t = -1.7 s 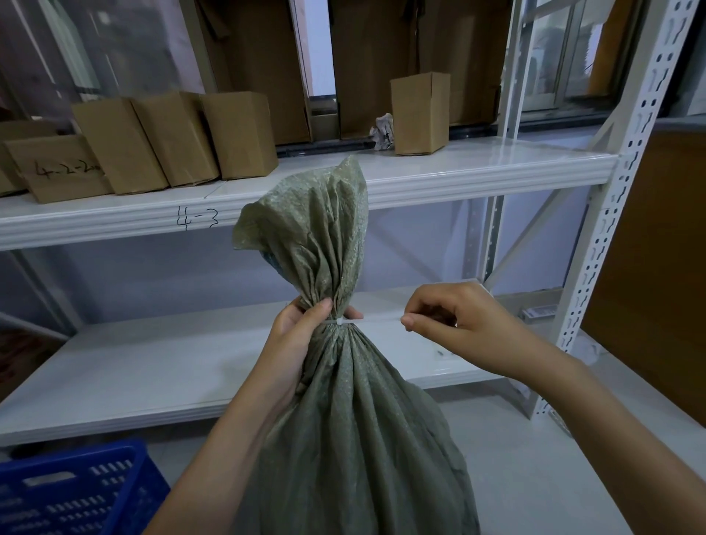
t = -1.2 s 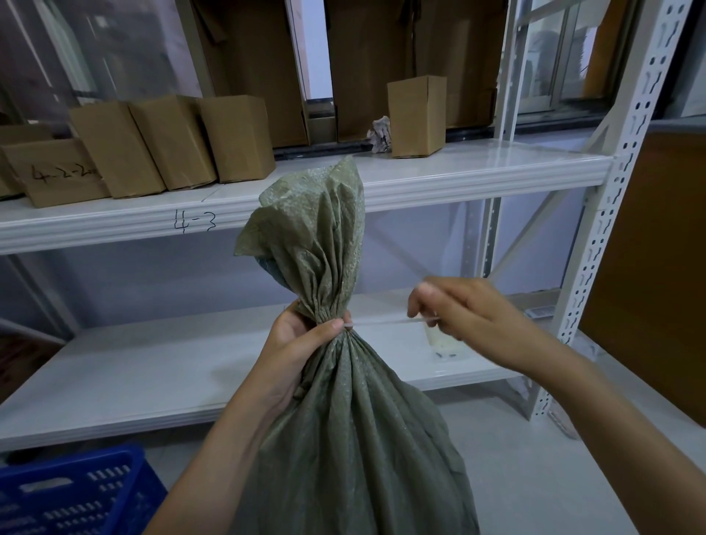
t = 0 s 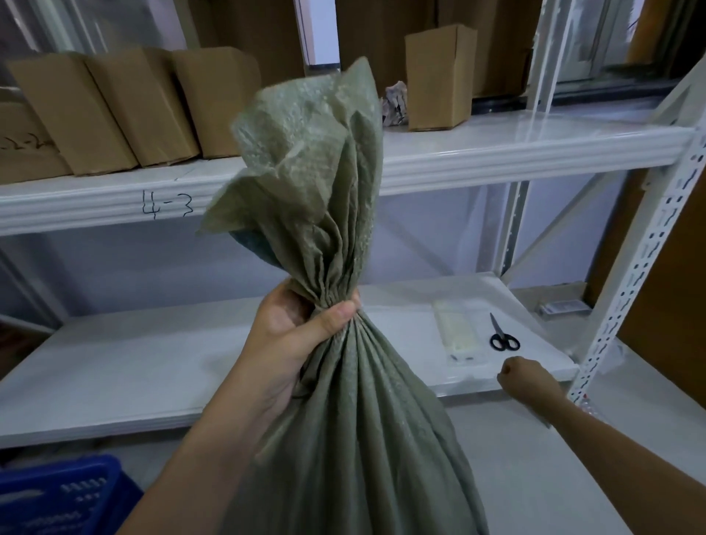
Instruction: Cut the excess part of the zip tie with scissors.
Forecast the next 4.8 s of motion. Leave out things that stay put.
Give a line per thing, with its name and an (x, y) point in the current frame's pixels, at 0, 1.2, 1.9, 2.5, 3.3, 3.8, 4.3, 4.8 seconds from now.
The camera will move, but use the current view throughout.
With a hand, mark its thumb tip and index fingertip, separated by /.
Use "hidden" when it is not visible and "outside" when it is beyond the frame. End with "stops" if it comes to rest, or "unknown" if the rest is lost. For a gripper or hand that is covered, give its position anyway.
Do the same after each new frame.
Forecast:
green woven sack: (347, 381) (367, 356) (361, 370) (346, 412) (351, 428) (355, 433) (360, 435) (354, 444)
black-handled scissors: (502, 335) (497, 343) (507, 322) (500, 440) (414, 446) (405, 406) stops
white zip tie: (355, 306) (374, 277) (368, 287) (352, 304) (380, 326) (386, 327) (394, 326) (387, 325)
left hand: (352, 306)/(351, 287) (366, 278)/(362, 258) (369, 288)/(358, 268) (348, 307)/(339, 287) (372, 330)/(368, 301) (383, 331)/(381, 308) (386, 331)/(387, 311) (380, 330)/(383, 310)
right hand: (505, 376)/(510, 386) (502, 350)/(517, 347) (487, 318)/(487, 327) (500, 409)/(499, 514) (388, 458)/(413, 520) (388, 413)/(400, 485) (385, 417)/(394, 492) (385, 419)/(391, 493)

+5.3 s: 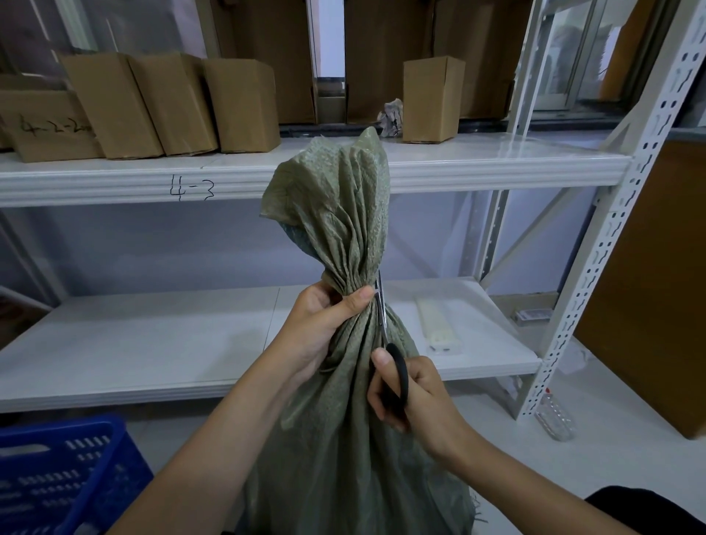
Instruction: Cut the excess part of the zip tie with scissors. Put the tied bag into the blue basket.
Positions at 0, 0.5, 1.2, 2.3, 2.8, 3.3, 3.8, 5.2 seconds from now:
green woven sack: (347, 375) (349, 381) (351, 381) (346, 388) (350, 387) (346, 371) (349, 358) (363, 336)
black-handled scissors: (386, 342) (395, 340) (388, 343) (384, 349) (415, 334) (449, 320) (485, 327) (473, 339)
white zip tie: (376, 290) (380, 298) (368, 303) (367, 305) (360, 304) (349, 297) (352, 292) (365, 282)
left hand: (370, 292)/(376, 282) (379, 299)/(383, 294) (365, 279)/(376, 296) (357, 269)/(371, 266) (353, 267)/(369, 304) (347, 257)/(354, 280) (351, 253)/(354, 272) (362, 252)/(366, 272)
right hand: (375, 350)/(378, 415) (381, 340)/(382, 411) (374, 354)/(385, 420) (370, 359)/(387, 429) (404, 346)/(400, 413) (432, 322)/(455, 374) (483, 332)/(494, 354) (482, 342)/(489, 350)

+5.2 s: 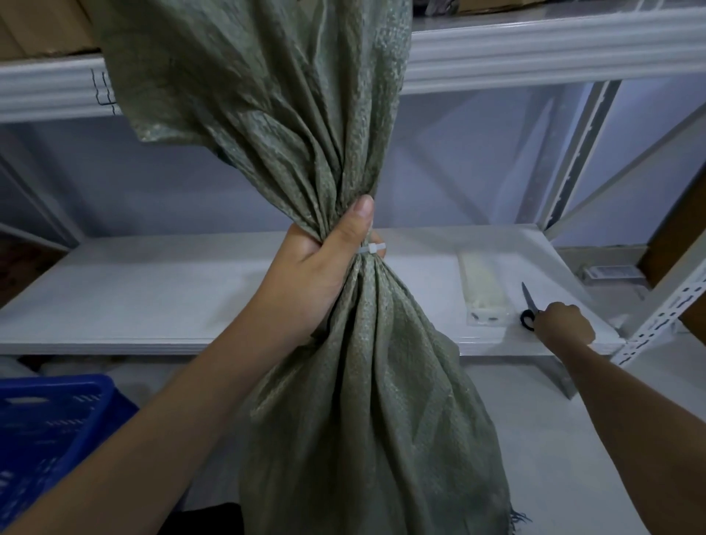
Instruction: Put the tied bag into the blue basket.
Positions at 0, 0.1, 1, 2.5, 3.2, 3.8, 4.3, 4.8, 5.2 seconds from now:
green woven sack: (364, 342) (364, 341) (355, 407) (370, 481) hidden hidden hidden hidden hidden
black-handled scissors: (532, 310) (532, 309) hidden hidden (624, 446) (624, 446) hidden hidden hidden
white zip tie: (372, 248) (371, 248) (360, 267) (330, 9) hidden hidden hidden hidden hidden
left hand: (369, 194)/(375, 230) (368, 195)/(373, 239) (400, 258)/(391, 245) (409, 456)/(297, 320) unknown
right hand: (543, 315)/(551, 325) (544, 310)/(555, 321) (438, 324)/(428, 309) (225, 177)/(223, 155) unknown

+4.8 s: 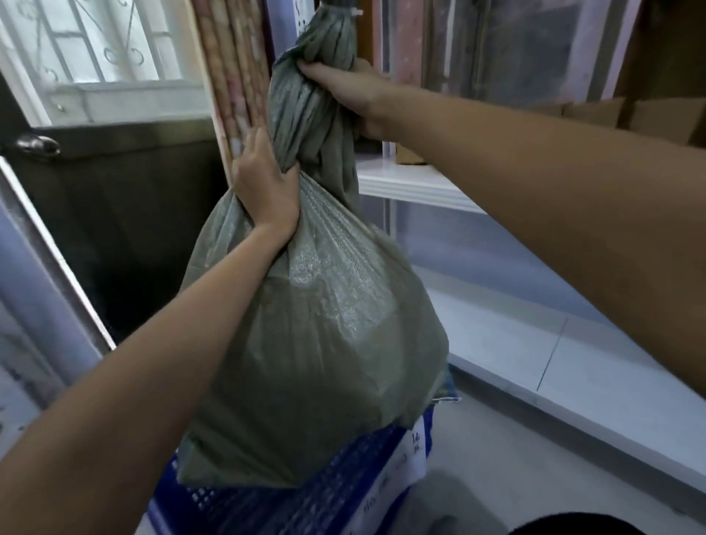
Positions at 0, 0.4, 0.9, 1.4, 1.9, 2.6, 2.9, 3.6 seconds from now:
green woven sack: (314, 303) (288, 322) (292, 351) (307, 368) (308, 384) (314, 386) (304, 382) (304, 380)
white zip tie: (344, 10) (304, 65) (288, 174) (298, 222) (318, 281) (338, 288) (319, 300) (297, 293)
left hand: (290, 166)/(272, 148) (259, 195)/(246, 187) (274, 273)/(260, 266) (299, 317)/(283, 305) (318, 367)/(307, 355) (309, 345)/(289, 352) (276, 344)/(272, 358) (274, 315)/(274, 329)
right hand: (299, 70)/(309, 78) (266, 116)/(271, 120) (267, 212)/(273, 211) (278, 257)/(282, 256) (298, 309)/(302, 308) (320, 338)/(312, 316) (326, 334)/(329, 321) (326, 304)/(323, 314)

